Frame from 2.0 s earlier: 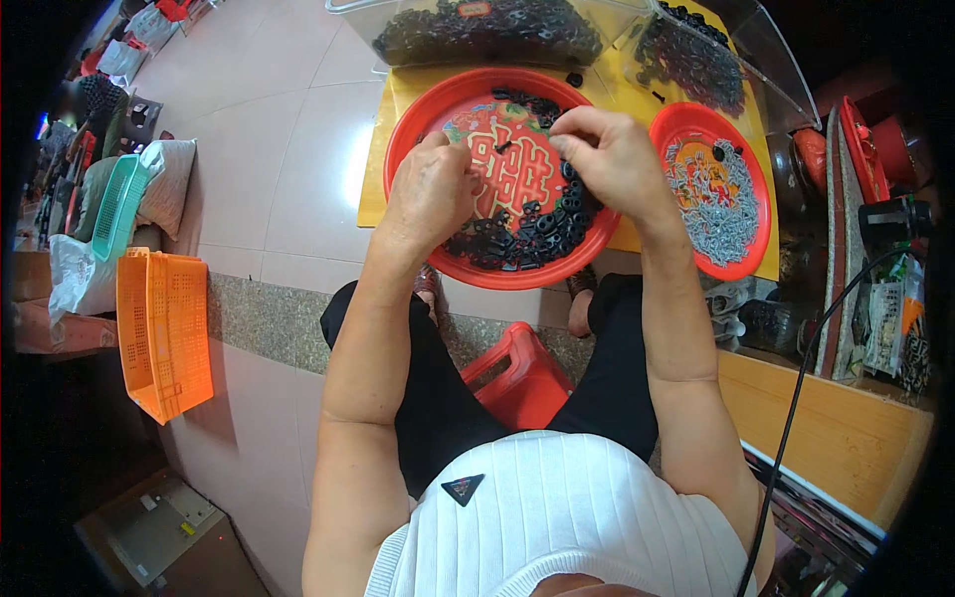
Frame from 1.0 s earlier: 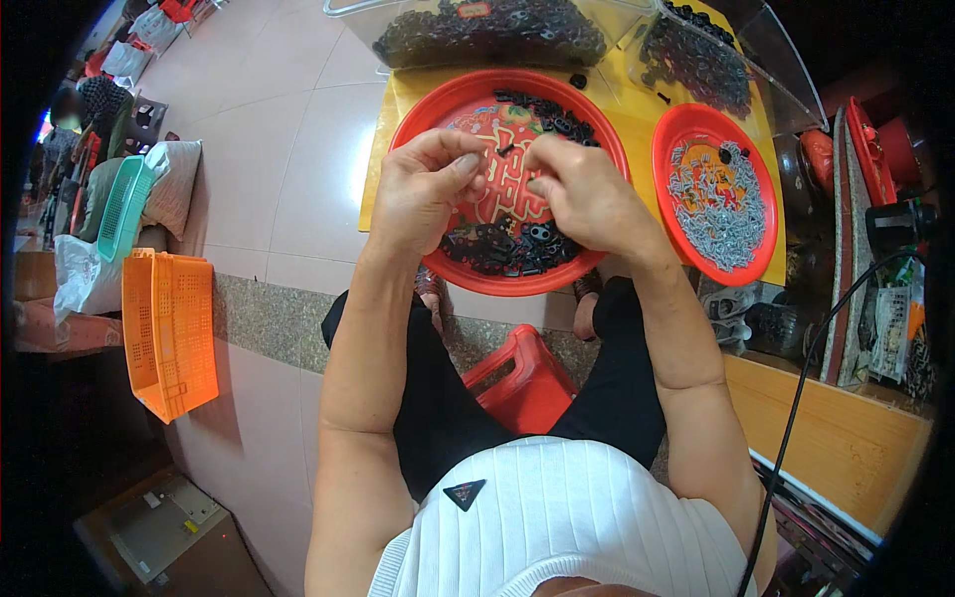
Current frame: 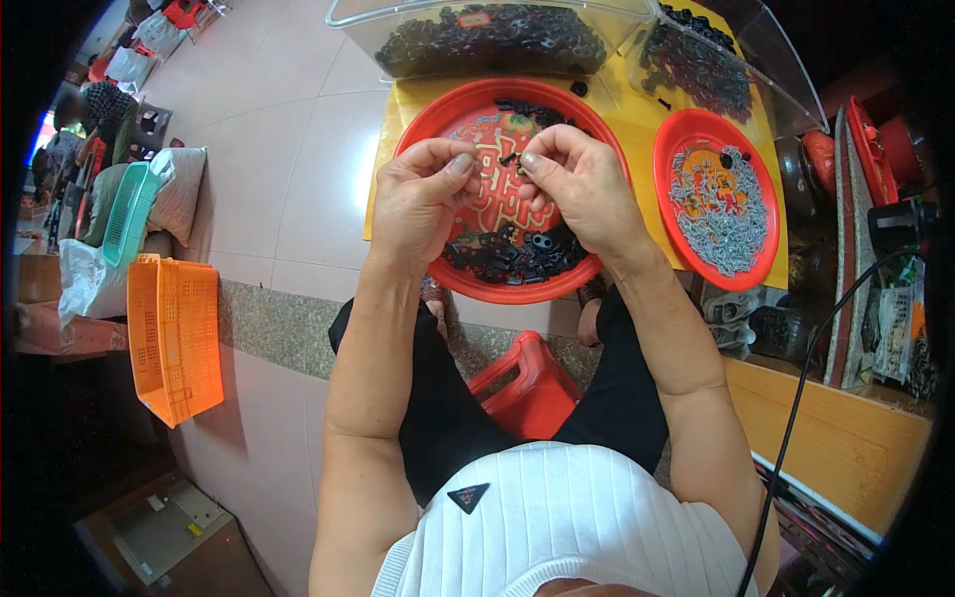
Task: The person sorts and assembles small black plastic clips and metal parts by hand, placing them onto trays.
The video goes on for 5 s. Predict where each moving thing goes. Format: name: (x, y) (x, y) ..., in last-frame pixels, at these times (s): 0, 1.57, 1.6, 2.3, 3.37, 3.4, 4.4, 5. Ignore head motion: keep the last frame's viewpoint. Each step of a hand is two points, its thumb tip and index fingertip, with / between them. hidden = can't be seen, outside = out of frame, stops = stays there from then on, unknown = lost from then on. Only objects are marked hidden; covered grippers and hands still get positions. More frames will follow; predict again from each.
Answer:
small black plastic insert: (521, 167) (499, 166) (499, 166) (511, 165) (505, 166) (507, 167) (557, 153) (558, 147)
left hand: (467, 156)/(471, 147) (492, 163)/(495, 164) (491, 163)/(493, 166) (490, 162)/(496, 166) (502, 165)/(506, 168) (502, 166)/(508, 168) (529, 248)/(541, 238) (518, 196)/(525, 183)
right hand: (527, 156)/(524, 164) (507, 164)/(502, 171) (506, 162)/(503, 168) (522, 159)/(513, 156) (516, 170)/(510, 172) (516, 169)/(510, 171) (564, 149)/(557, 146) (564, 139)/(559, 142)

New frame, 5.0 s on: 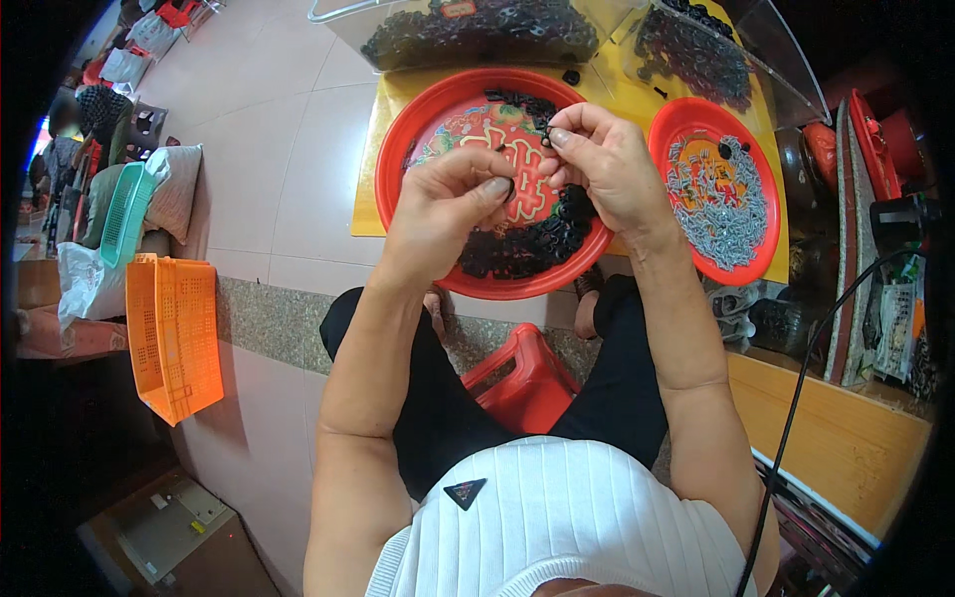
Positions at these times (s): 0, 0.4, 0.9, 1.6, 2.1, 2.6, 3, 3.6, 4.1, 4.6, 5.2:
small black plastic insert: (548, 137) (534, 145) (523, 160) (519, 165) (513, 167) hidden hidden hidden hidden hidden hidden
black plastic clip housing: (509, 188) (486, 167) (489, 164) (494, 166) (502, 169) (502, 171) (503, 173) (522, 144) hidden hidden hidden
left hand: (507, 189)/(513, 175) (477, 165)/(489, 152) (488, 175)/(492, 142) (496, 179)/(496, 146) (508, 178)/(507, 150) (493, 176)/(501, 158) (500, 179)/(507, 158) (474, 163)/(477, 138) (492, 219)/(485, 208) (485, 210)/(491, 194) (518, 219)/(531, 214)
right hand: (554, 130)/(549, 133) (542, 140)/(535, 138) (532, 151)/(527, 154) (528, 156)/(524, 162) (522, 160)/(515, 164) (512, 165)/(509, 168) (504, 171)/(508, 173) (536, 142)/(528, 150) (564, 138)/(564, 137) (518, 194)/(509, 182) (556, 140)/(549, 148)

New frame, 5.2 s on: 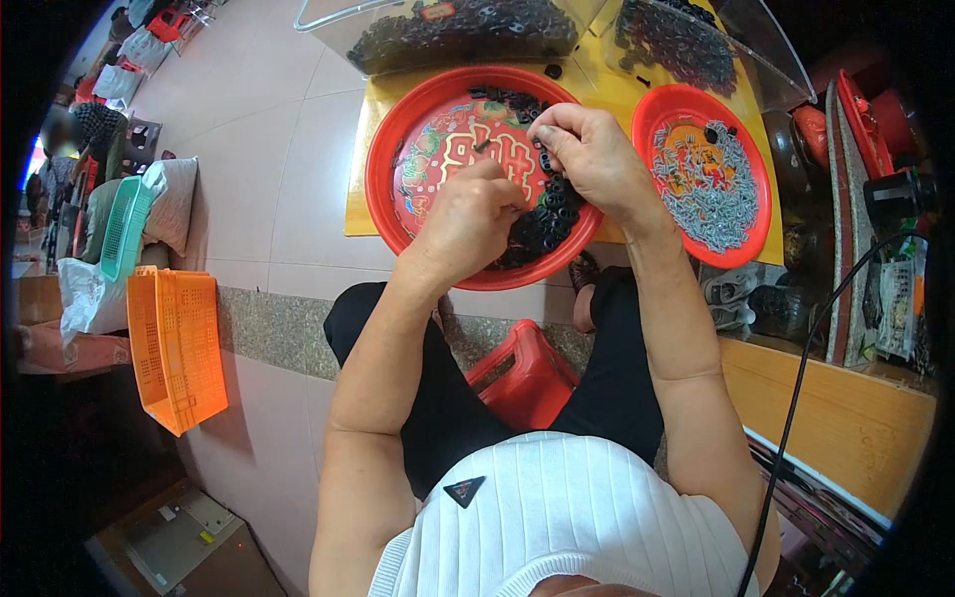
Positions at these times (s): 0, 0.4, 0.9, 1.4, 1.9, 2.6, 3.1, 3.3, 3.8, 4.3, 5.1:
small black plastic insert: (537, 142) (535, 151) (542, 139) (510, 149) (485, 158) (489, 164) (491, 162) (491, 156) (522, 148) stops
black plastic clip housing: hidden hidden hidden hidden hidden hidden hidden hidden hidden (474, 224) (475, 172)
left hand: (506, 212)/(519, 206) (507, 215)/(515, 208) (507, 203)/(512, 185) (475, 156)/(480, 148) (461, 151)/(468, 148) (473, 157)/(479, 158) (485, 163)/(489, 166) (480, 160)/(487, 158) (462, 270)/(461, 255) (463, 234)/(468, 216) (474, 181)/(482, 152)
right hand: (539, 132)/(533, 140) (540, 138)/(535, 148) (549, 130)/(532, 132) (516, 138)/(507, 139) (493, 153)/(490, 149) (496, 161)/(495, 161) (496, 165)/(493, 166) (497, 160)/(496, 159) (527, 144)/(525, 145) (531, 139)/(528, 143) (526, 142)/(521, 137)

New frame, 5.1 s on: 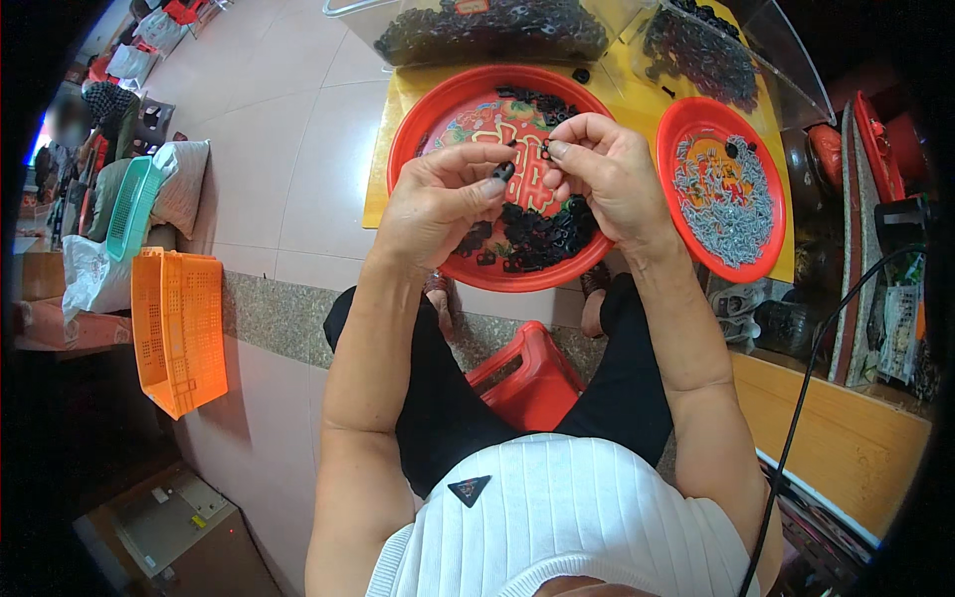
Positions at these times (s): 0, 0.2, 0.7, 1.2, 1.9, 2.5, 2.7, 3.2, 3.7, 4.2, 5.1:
small black plastic insert: (545, 151) (542, 151) (536, 154) (536, 162) (528, 154) (533, 166) (535, 168) (534, 170) (530, 171) (528, 170) hidden
left hand: (502, 181)/(511, 152) (499, 172)/(510, 152) (500, 168)/(500, 141) (506, 171)/(507, 140) (511, 174)/(509, 156) (507, 174)/(511, 143) (511, 176)/(513, 146) (515, 180)/(517, 151) (518, 184)/(524, 156) (519, 181)/(521, 155) (519, 192)/(523, 162)
right hand: (555, 145)/(549, 140) (554, 141)/(548, 141) (549, 146)/(543, 145) (545, 154)/(539, 154) (540, 151)/(536, 147) (543, 159)/(536, 157) (542, 162)/(537, 159) (538, 163)/(535, 163) (536, 164)/(530, 165) (533, 165)/(530, 164) (532, 176)/(526, 172)

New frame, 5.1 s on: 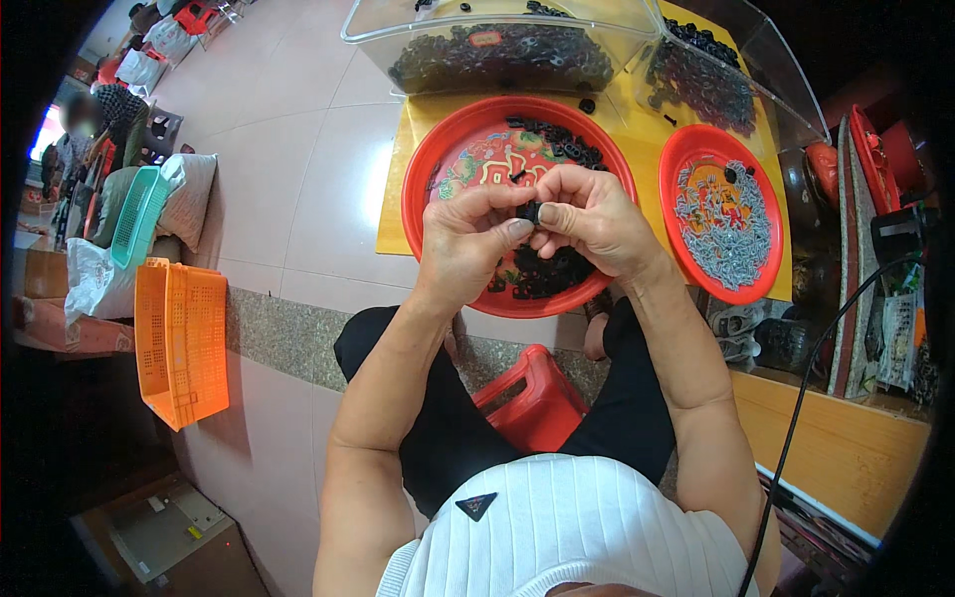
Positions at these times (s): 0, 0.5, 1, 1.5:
left hand: (529, 222)/(534, 194) (542, 224)/(545, 190) (540, 229)/(537, 192) (476, 183)/(471, 164)
right hand: (542, 208)/(536, 203) (561, 195)/(552, 194) (544, 213)/(545, 215) (605, 192)/(572, 154)

